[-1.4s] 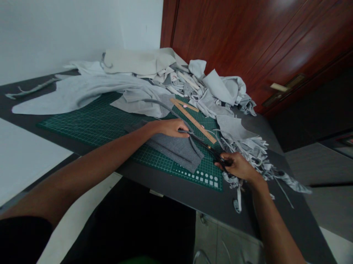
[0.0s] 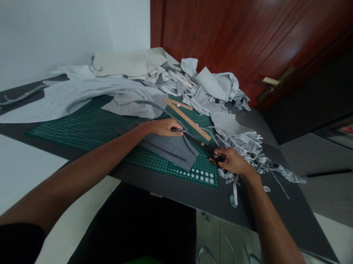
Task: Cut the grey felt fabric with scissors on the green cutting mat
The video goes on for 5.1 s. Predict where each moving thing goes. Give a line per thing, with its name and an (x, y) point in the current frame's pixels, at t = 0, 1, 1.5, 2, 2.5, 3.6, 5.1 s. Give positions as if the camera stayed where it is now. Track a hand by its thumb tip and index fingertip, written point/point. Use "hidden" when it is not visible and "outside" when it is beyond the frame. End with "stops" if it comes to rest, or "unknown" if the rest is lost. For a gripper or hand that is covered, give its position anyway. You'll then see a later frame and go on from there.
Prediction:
black scissors: (204, 146) (204, 146) (204, 147) (204, 147) (204, 146) (196, 141) (223, 129)
dark grey felt fabric: (169, 146) (169, 147) (168, 147) (167, 146) (167, 146) (166, 143) (170, 133)
left hand: (183, 135)/(177, 139) (182, 136)/(177, 140) (182, 135)/(177, 139) (182, 135)/(178, 140) (181, 135)/(175, 139) (180, 130)/(175, 134) (182, 118)/(185, 118)
right hand: (212, 160)/(222, 162) (212, 160)/(223, 163) (210, 160)/(222, 162) (210, 162)/(221, 162) (210, 161)/(222, 161) (197, 156)/(209, 158) (213, 134)/(216, 140)

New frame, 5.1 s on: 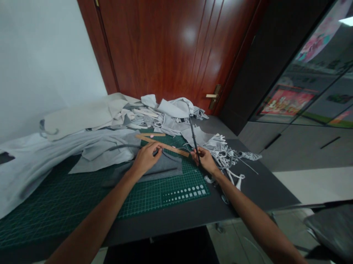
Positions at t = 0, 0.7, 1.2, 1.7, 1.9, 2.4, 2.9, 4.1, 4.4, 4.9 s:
black scissors: (196, 145) (184, 143) (179, 146) (178, 147) (178, 146) (179, 149) (178, 151) (185, 164) (188, 159) (188, 159)
dark grey felt fabric: (154, 167) (163, 167) (161, 167) (160, 166) (160, 165) (161, 166) (161, 167) stops
left hand: (160, 150)/(164, 149) (162, 156)/(165, 150) (161, 156)/(164, 159) (161, 154)/(163, 148) (159, 151)/(161, 145) (163, 152)/(164, 152) (164, 152)/(163, 157) stops
right hand: (190, 153)/(195, 156) (182, 160)/(187, 161) (182, 162)/(188, 163) (182, 163)/(188, 163) (182, 162)/(188, 162) (183, 163)/(187, 164) (186, 165)/(189, 166) (200, 172)/(202, 174) (203, 168)/(202, 170) (203, 167)/(203, 169)

